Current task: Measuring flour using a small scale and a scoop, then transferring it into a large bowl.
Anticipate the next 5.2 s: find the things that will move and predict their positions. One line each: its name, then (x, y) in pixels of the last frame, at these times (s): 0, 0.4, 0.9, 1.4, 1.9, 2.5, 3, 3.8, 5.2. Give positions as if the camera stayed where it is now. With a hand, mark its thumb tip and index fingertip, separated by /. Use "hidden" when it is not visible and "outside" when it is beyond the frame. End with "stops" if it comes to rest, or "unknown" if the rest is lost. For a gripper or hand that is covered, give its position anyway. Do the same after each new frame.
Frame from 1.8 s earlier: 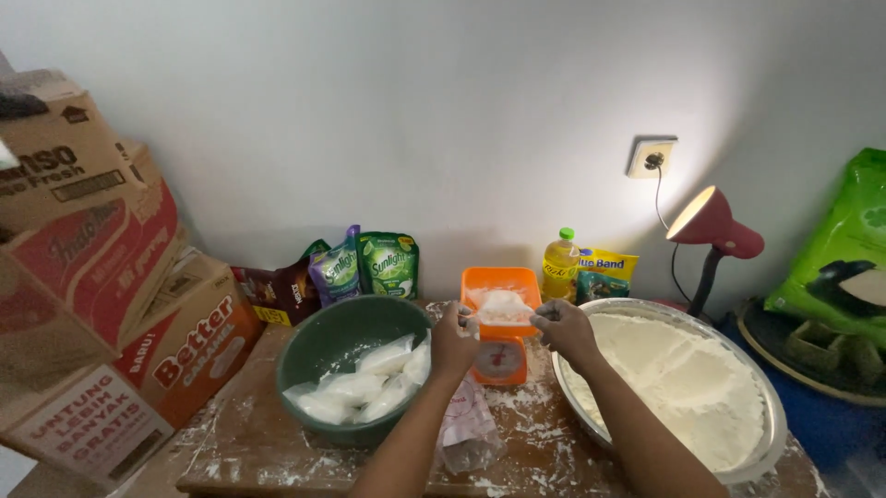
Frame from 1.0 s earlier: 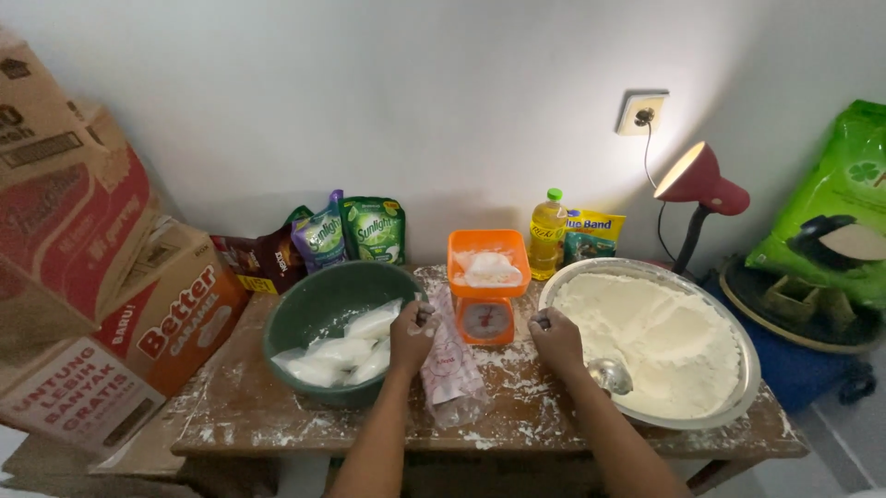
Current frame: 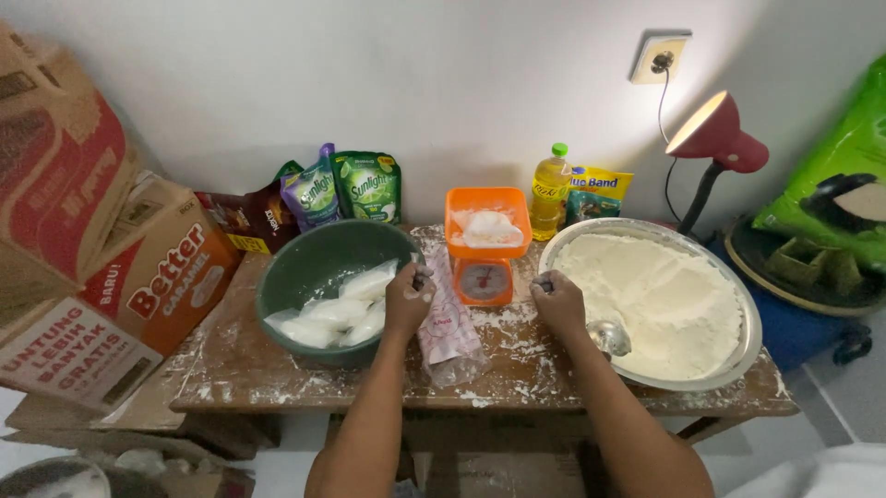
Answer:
small clear plastic bag of flour: (489, 228) (489, 228) (489, 228) (489, 228) (489, 228) (490, 234) (491, 203) (585, 242) (588, 300)
left hand: (428, 283)/(429, 274) (429, 281)/(430, 274) (428, 282)/(427, 273) (436, 281)/(430, 273) (426, 275)/(427, 271) (472, 238)/(466, 245) (467, 187)/(463, 195) (578, 239)/(563, 224) (569, 278)/(567, 285)
right hand: (532, 286)/(535, 282) (532, 286)/(535, 281) (533, 286)/(535, 282) (532, 287)/(534, 283) (534, 283)/(537, 275) (512, 238)/(518, 234) (517, 185)/(519, 182) (612, 208)/(604, 206) (614, 311)/(618, 284)

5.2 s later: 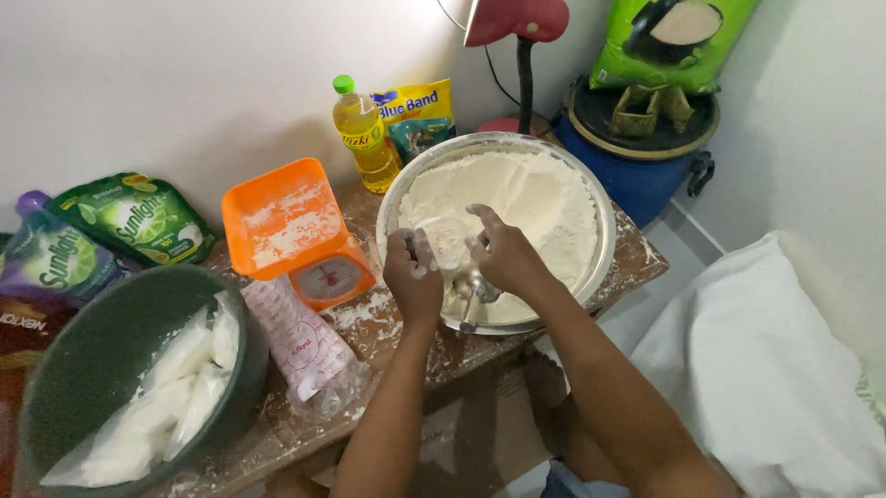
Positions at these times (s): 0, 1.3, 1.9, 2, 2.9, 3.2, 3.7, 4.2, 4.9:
small clear plastic bag of flour: (447, 242) (414, 236) (415, 236) (417, 234) (420, 237) (418, 235) (423, 233) stops
metal flour scoop: (478, 288) (471, 238) (498, 227) (499, 225) (500, 230) (498, 229) (506, 203) (434, 212) (497, 239)
left hand: (414, 232)/(416, 238) (396, 248)/(388, 244) (393, 242)/(378, 234) (395, 238)/(384, 232) (395, 239)/(396, 242) (397, 243)/(395, 244) (401, 242)/(401, 243) (413, 237)/(416, 245) (407, 242)/(406, 240)
right hand: (472, 248)/(469, 213) (484, 218)/(490, 230) (531, 198)/(531, 216) (531, 197)/(534, 215) (530, 201)/(532, 218) (534, 197)/(535, 215) (548, 175)/(549, 193) (419, 183)/(456, 207) (492, 252)/(491, 240)

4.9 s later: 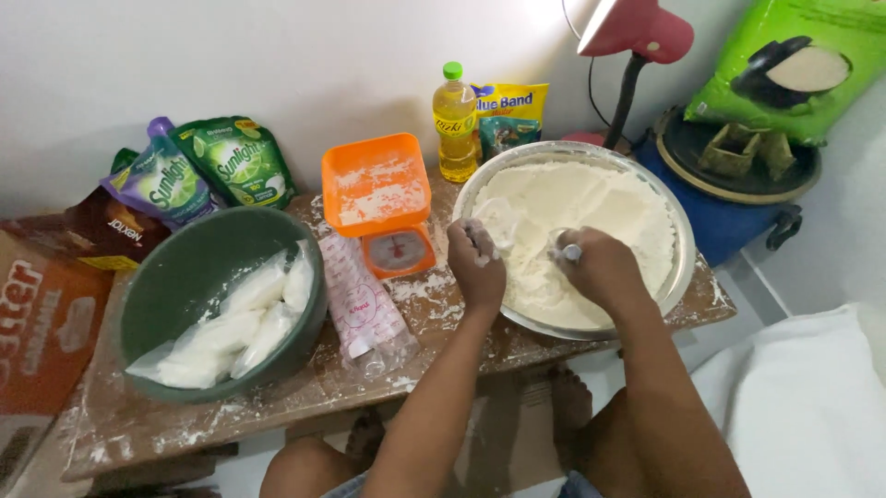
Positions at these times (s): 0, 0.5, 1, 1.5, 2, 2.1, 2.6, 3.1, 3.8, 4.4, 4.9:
small clear plastic bag of flour: (494, 225) (498, 223) (503, 220) (507, 218) (518, 220) (524, 225) (505, 187) (402, 142) (371, 170) (376, 199) (381, 196)
metal flour scoop: (562, 248) (546, 274) (555, 275) stops
left hand: (476, 232)/(476, 230) (478, 228)/(480, 230) (488, 226)/(484, 224) (486, 202)/(477, 200) (502, 196)/(495, 193) (504, 205)/(499, 202) (464, 161)/(459, 162) (356, 97)/(353, 99) (336, 162)/(333, 170) (356, 221)/(344, 214) (343, 262)/(335, 253)
right hand: (557, 259)/(557, 247) (553, 288)/(541, 267) (511, 199)/(511, 192) (533, 187)/(537, 187) (543, 204)/(548, 203) (547, 201)/(553, 202) (528, 153)/(532, 154) (437, 88)/(437, 89) (406, 146)/(411, 138) (411, 196)/(420, 184) (456, 231)/(452, 220)

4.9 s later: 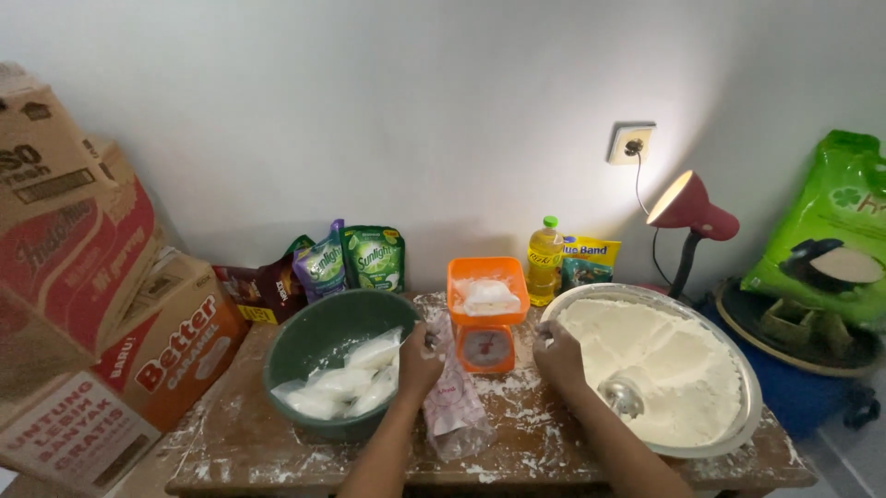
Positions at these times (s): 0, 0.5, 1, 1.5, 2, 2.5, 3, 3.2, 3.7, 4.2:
left hand: (445, 342)/(439, 334) (434, 346)/(436, 341) (436, 343)/(433, 338) (436, 342)/(432, 339) (436, 343)/(433, 339) (438, 344)/(433, 339) (439, 344)/(435, 338) (436, 344)/(434, 339) (438, 345)/(434, 335) (475, 311)/(462, 307)
right hand: (538, 337)/(534, 329) (536, 357)/(533, 355) (533, 359)/(533, 353) (535, 360)/(532, 355) (533, 360)/(532, 354) (534, 359)/(533, 353) (535, 360)/(534, 353) (534, 359)/(534, 354) (538, 348)/(537, 341) (505, 306)/(513, 294)

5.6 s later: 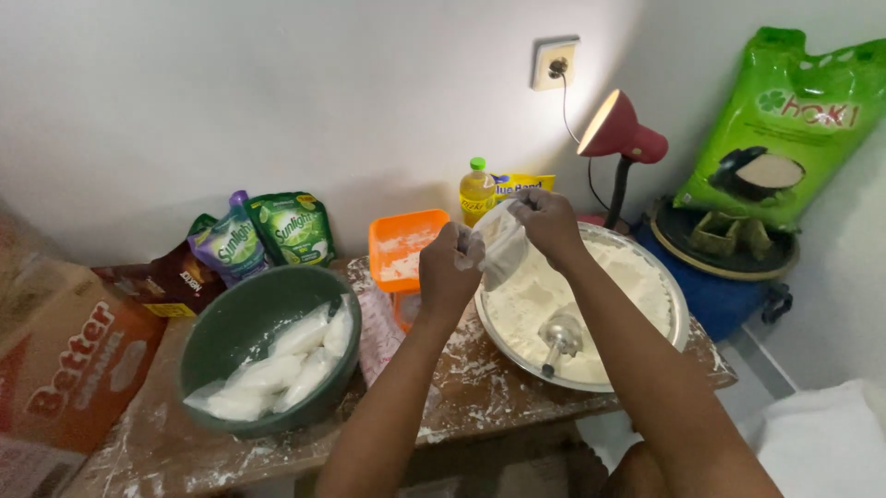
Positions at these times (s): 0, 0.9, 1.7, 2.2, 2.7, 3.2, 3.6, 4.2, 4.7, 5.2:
small clear plastic bag of flour: (501, 243) (524, 292) (513, 288) stops
metal flour scoop: (561, 336) (561, 336) (552, 334) (570, 311) (559, 321) (581, 310) (579, 281) (545, 264) (584, 304) (567, 347)
left hand: (477, 239)/(469, 243) (506, 280)/(502, 290) (491, 282)/(491, 286) (489, 284)/(490, 286) (490, 285)/(489, 285) (491, 287)/(491, 287) (497, 287)/(497, 288) (504, 287)/(505, 289) (494, 286)/(495, 288) (493, 288)/(493, 288)
right hand: (513, 202)/(508, 202) (525, 300)/(533, 280) (555, 362)/(544, 352) (581, 296)/(595, 314) (577, 298)/(586, 318) (622, 292)/(619, 307) (625, 260)/(624, 276) (536, 237)/(560, 261) (574, 309)/(586, 313) (558, 329)/(547, 322)

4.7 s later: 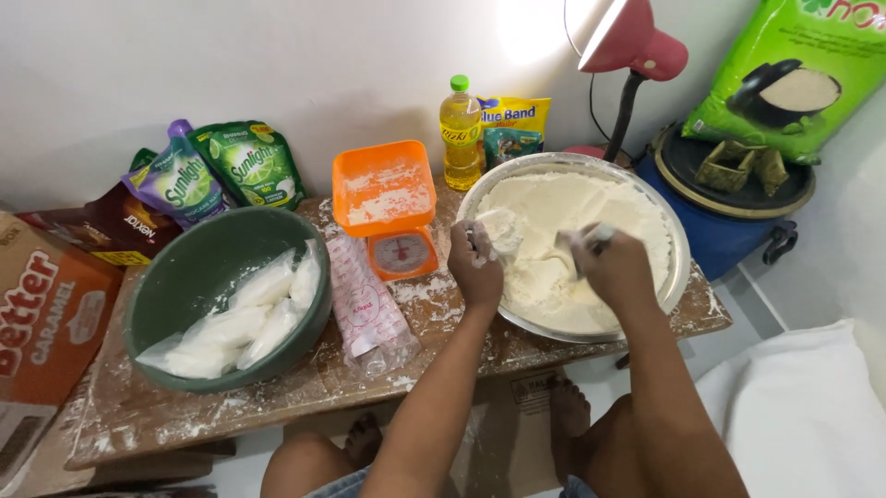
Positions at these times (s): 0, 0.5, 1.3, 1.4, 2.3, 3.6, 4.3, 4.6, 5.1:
small clear plastic bag of flour: (498, 231) (496, 231) (500, 235) (503, 233) (518, 239) (527, 232) (514, 226) (520, 225) (460, 197)
metal flour scoop: (574, 246) (553, 293) stops
left hand: (475, 226)/(476, 228) (474, 229)/(474, 229) (475, 216)/(476, 221) (475, 212)/(476, 217) (496, 216)/(493, 221) (505, 214)/(492, 201) (488, 217)/(481, 213) (495, 194)/(493, 197) (419, 165)/(424, 168)
right hand: (563, 252)/(576, 256) (544, 274)/(533, 265) (524, 222)/(528, 201) (529, 218)/(537, 197) (537, 206)/(544, 208) (551, 211)/(554, 205) (539, 203)/(539, 201) (548, 178)/(549, 185) (481, 139)/(482, 141)

